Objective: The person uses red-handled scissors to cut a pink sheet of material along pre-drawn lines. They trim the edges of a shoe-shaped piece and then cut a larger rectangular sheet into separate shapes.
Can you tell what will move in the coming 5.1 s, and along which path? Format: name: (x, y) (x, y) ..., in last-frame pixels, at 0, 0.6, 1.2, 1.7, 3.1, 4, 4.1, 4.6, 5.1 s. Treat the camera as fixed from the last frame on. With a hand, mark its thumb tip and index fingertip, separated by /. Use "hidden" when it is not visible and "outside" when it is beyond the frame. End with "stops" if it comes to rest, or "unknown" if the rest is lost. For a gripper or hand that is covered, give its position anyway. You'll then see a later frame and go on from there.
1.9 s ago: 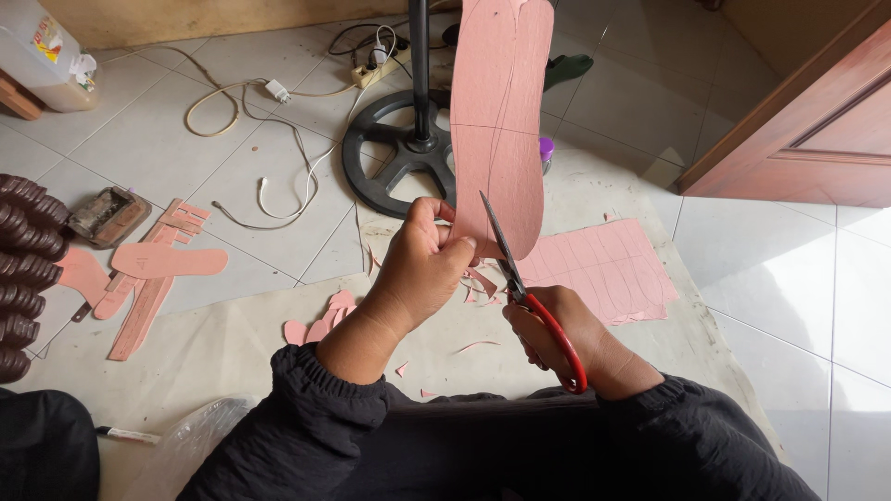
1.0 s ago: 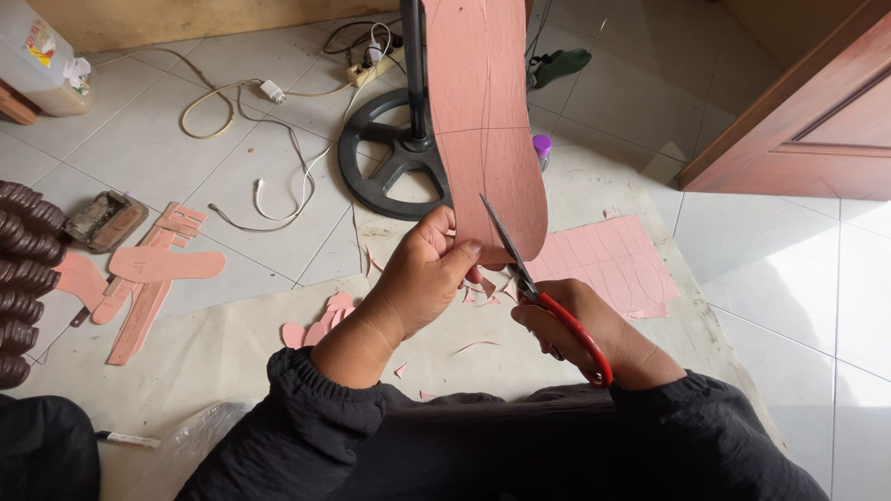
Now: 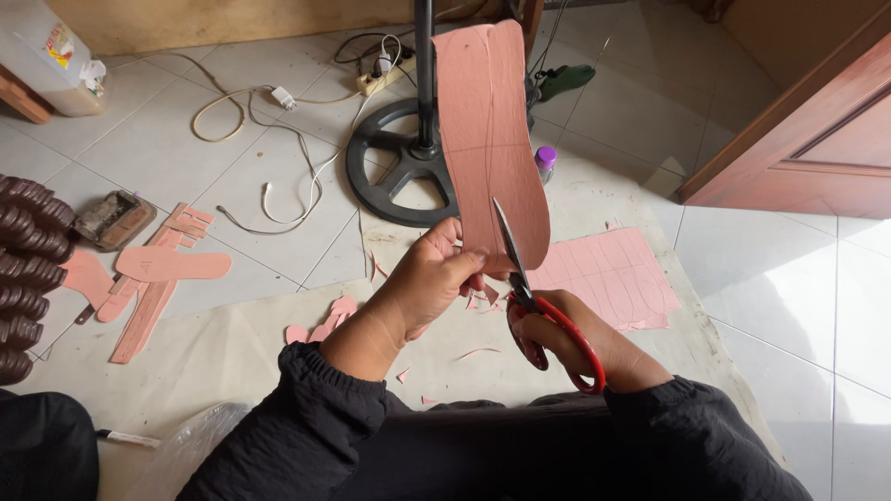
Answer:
long pink sheet with traced insole outlines: (489, 147) (486, 151) (478, 156) (484, 150) (477, 177) (477, 173) (476, 173) (476, 180) (478, 171)
left hand: (482, 252)/(490, 241) (490, 263)/(498, 247) (496, 266)/(511, 269) (493, 258)/(508, 259) (478, 247)/(485, 257) (474, 239)/(486, 245) (472, 239)/(486, 243) (481, 247)/(491, 258) (483, 241)/(493, 249)
right hand: (520, 324)/(521, 338) (522, 329)/(530, 334) (519, 333)/(536, 340) (526, 322)/(530, 336) (529, 341)/(540, 351) (521, 329)/(536, 358) (522, 330)/(537, 358) (528, 336)/(543, 354) (528, 326)/(542, 351)

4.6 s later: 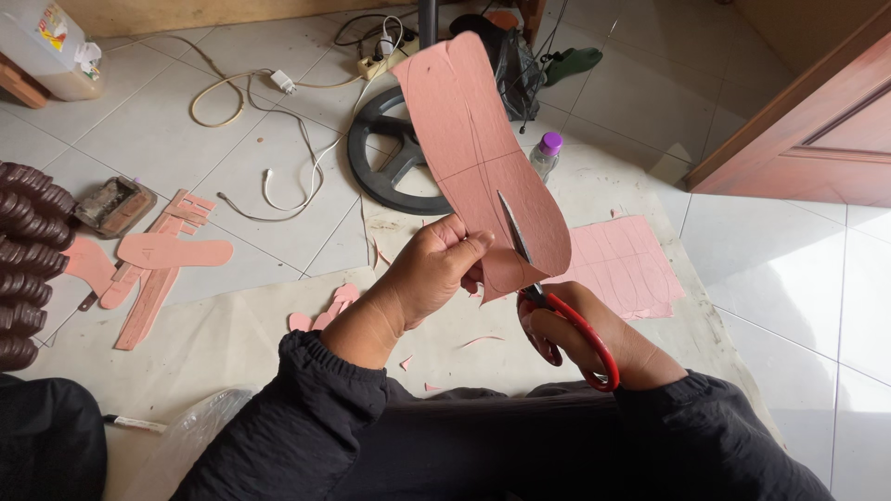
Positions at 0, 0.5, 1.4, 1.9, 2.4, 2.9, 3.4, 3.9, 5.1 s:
long pink sheet with traced insole outlines: (480, 167) (482, 157) (481, 161) (483, 163) (486, 164) (472, 174) (482, 182) stops
left hand: (485, 235)/(495, 247) (486, 229)/(496, 237) (487, 229)/(500, 239) (492, 235)/(507, 244) (488, 233)/(505, 240) (469, 219)/(484, 219) (484, 229)/(491, 228) (485, 234)/(493, 233) (480, 227)/(487, 225)
right hand: (531, 325)/(546, 343) (531, 314)/(545, 340) (526, 317)/(529, 334) (529, 312)/(542, 338) (523, 313)/(531, 335) (533, 318)/(549, 344) (531, 320)/(549, 340) (519, 316)/(528, 331) (525, 315)/(544, 341)

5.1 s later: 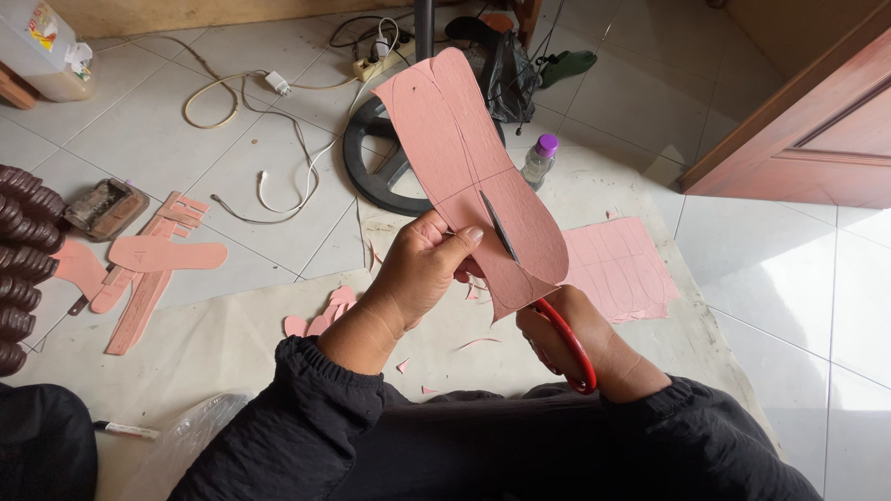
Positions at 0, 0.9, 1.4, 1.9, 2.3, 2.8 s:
red-handled scissors: (535, 296) (552, 304) stops
long pink sheet with traced insole outlines: (475, 185) (483, 208) (479, 208) (465, 210) (481, 227) (482, 223)
right hand: (522, 317)/(540, 343) (522, 307)/(532, 321) (517, 304)/(521, 316) (519, 308)/(525, 324) (522, 313)/(540, 346) (522, 303)/(536, 337)

